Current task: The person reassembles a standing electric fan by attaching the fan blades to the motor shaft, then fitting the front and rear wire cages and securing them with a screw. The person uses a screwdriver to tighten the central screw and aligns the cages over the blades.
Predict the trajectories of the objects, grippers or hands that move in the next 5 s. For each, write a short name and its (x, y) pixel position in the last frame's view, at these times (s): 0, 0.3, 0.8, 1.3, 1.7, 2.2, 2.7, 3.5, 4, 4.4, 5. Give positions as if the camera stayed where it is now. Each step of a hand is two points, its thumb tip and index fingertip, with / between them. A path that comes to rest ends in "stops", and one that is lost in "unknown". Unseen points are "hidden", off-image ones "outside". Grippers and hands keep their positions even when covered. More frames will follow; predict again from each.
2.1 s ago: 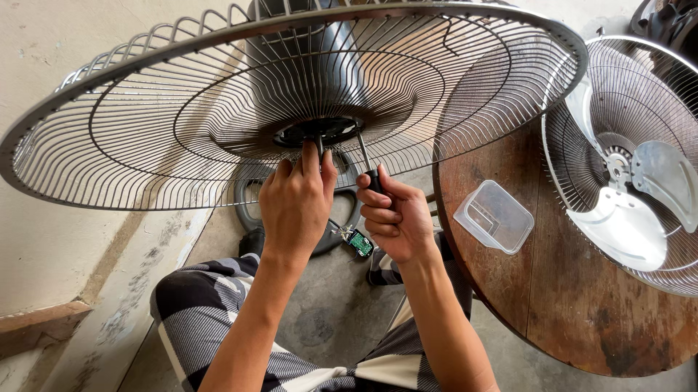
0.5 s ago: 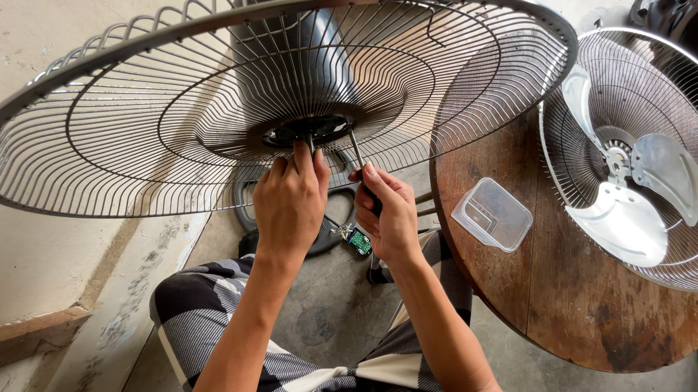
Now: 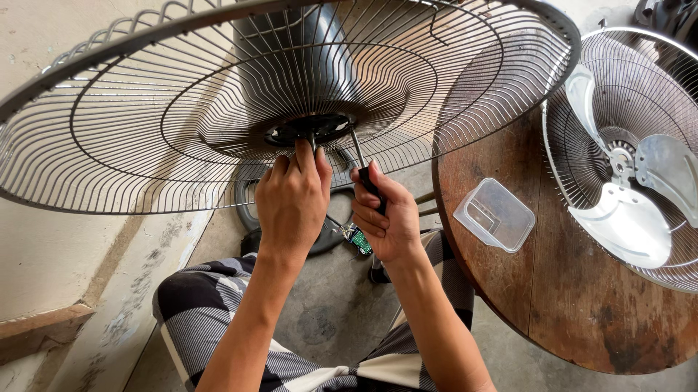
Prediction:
black-handled screwdriver: (363, 171) (364, 172) (363, 171) (362, 171) (361, 172) (358, 172) (357, 163) (358, 172) (356, 176) (394, 209) (515, 280)
left hand: (321, 151)/(308, 147) (321, 151)/(309, 150) (321, 153)/(308, 152) (321, 153)/(309, 152) (320, 153)/(308, 151) (318, 152)/(306, 155) (318, 153)/(306, 155) (316, 153)/(305, 153) (314, 154)/(300, 154) (325, 175)/(308, 176) (454, 259)/(443, 256)
right hand: (378, 163)/(355, 179) (379, 163)/(359, 178) (378, 163)/(359, 178) (377, 163)/(359, 178) (376, 165)/(360, 179) (374, 163)/(352, 177) (357, 167)/(351, 172) (370, 162)/(353, 179) (369, 165)/(348, 180) (404, 218)/(382, 199) (518, 291)/(529, 273)

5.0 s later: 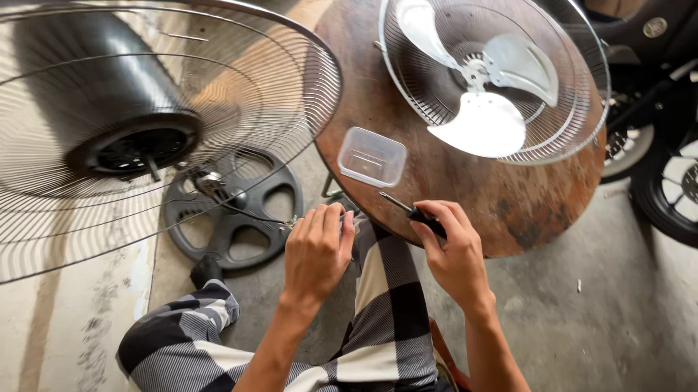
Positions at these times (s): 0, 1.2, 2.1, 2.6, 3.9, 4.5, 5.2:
black-handled screwdriver: (416, 215) (423, 207) (432, 214) stops
three-blade metal fan propeller: (476, 73) (476, 73) (476, 73) (477, 85) (482, 73) (495, 119) (394, 190)
left hand: (351, 214)/(341, 215) (398, 217)/(390, 206) (470, 150)/(460, 138) (474, 147)/(457, 121) (484, 143)/(455, 117) (463, 217)/(452, 173) (373, 267)/(337, 232)
right hand: (417, 222)/(419, 203) (430, 220)/(435, 196) (519, 168)/(524, 157) (488, 144)/(502, 128) (501, 147)/(508, 125) (491, 161)/(482, 143) (408, 194)/(400, 184)

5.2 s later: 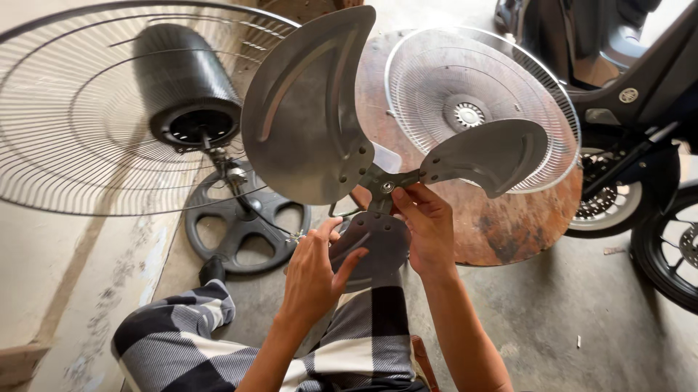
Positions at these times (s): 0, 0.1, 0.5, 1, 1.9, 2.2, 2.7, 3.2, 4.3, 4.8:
three-blade metal fan propeller: (386, 186) (366, 190) (275, 211) (223, 206) (215, 180) stops
left hand: (362, 253)/(335, 219) (342, 247)/(317, 218) (262, 235)/(253, 219) (215, 214)/(210, 195) (213, 192)/(217, 183) (217, 189)/(224, 185) (210, 185)/(214, 174) (222, 189)/(226, 176) (210, 183)/(205, 158) (206, 182)/(214, 173)
right hand: (398, 192)/(392, 184) (380, 195)/(375, 187) (293, 218)/(287, 199) (244, 207)/(239, 190) (230, 182)/(227, 169) (233, 180)/(229, 167) (233, 181)/(231, 166) (236, 182)/(232, 171) (230, 184)/(226, 171) (237, 183)/(228, 180)

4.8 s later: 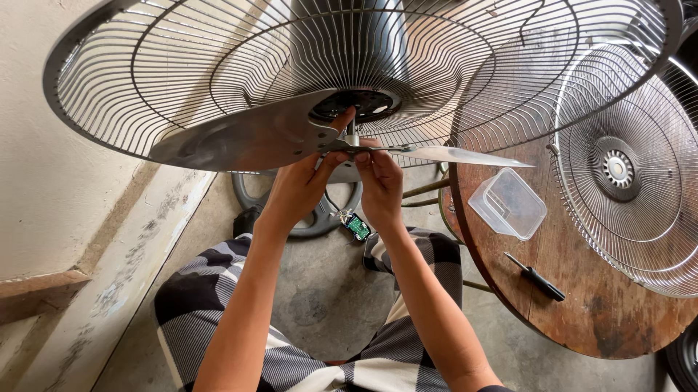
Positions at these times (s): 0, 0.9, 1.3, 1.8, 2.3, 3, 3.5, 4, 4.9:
left hand: (343, 150)/(348, 139) (341, 158)/(351, 128) (347, 161)/(352, 128) (346, 156)/(340, 131) (331, 143)/(339, 117) (324, 177)/(328, 168) (328, 182)/(325, 175) (337, 188)/(328, 175) (335, 153)/(325, 154)
right hand: (360, 156)/(351, 148) (355, 152)/(342, 150) (359, 157)/(347, 152) (372, 149)/(372, 135) (366, 151)/(362, 135) (365, 159)/(361, 144) (383, 178)/(399, 142) (362, 194)/(376, 154) (378, 177)/(377, 146)

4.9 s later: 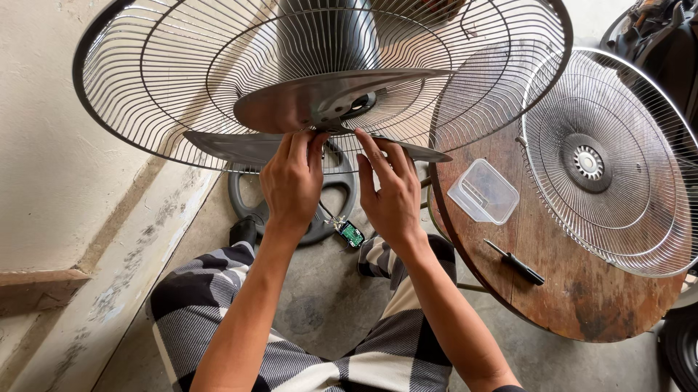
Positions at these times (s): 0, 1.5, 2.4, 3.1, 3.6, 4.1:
three-blade metal fan propeller: (329, 127) (324, 126) (320, 124) (314, 96) stops
left hand: (324, 137)/(315, 138) (330, 131)/(322, 144) (336, 142)/(326, 163) (443, 179)/(434, 180) (544, 209)/(544, 194) (524, 213)/(543, 187)
right hand: (362, 157)/(359, 126) (349, 167)/(352, 124) (347, 174)/(357, 130) (455, 202)/(464, 170) (585, 257)/(606, 235) (574, 261)/(601, 237)

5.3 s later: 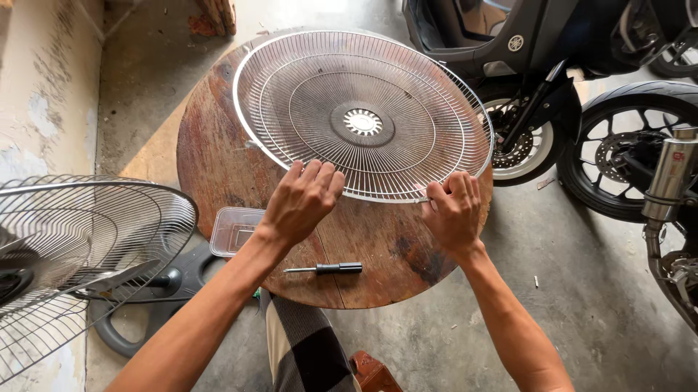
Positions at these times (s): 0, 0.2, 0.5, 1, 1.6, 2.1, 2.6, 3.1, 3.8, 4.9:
front wire fan cage with center badge: (363, 120) (374, 136) (408, 204) outside outside outside outside outside outside (45, 379)
left hand: (324, 182)/(326, 179) (324, 204)/(329, 201) (342, 269)/(344, 269) outside outside outside outside outside outside outside
right hand: (427, 194)/(434, 199) (444, 213)/(454, 220) (488, 282)/(505, 289) outside unknown

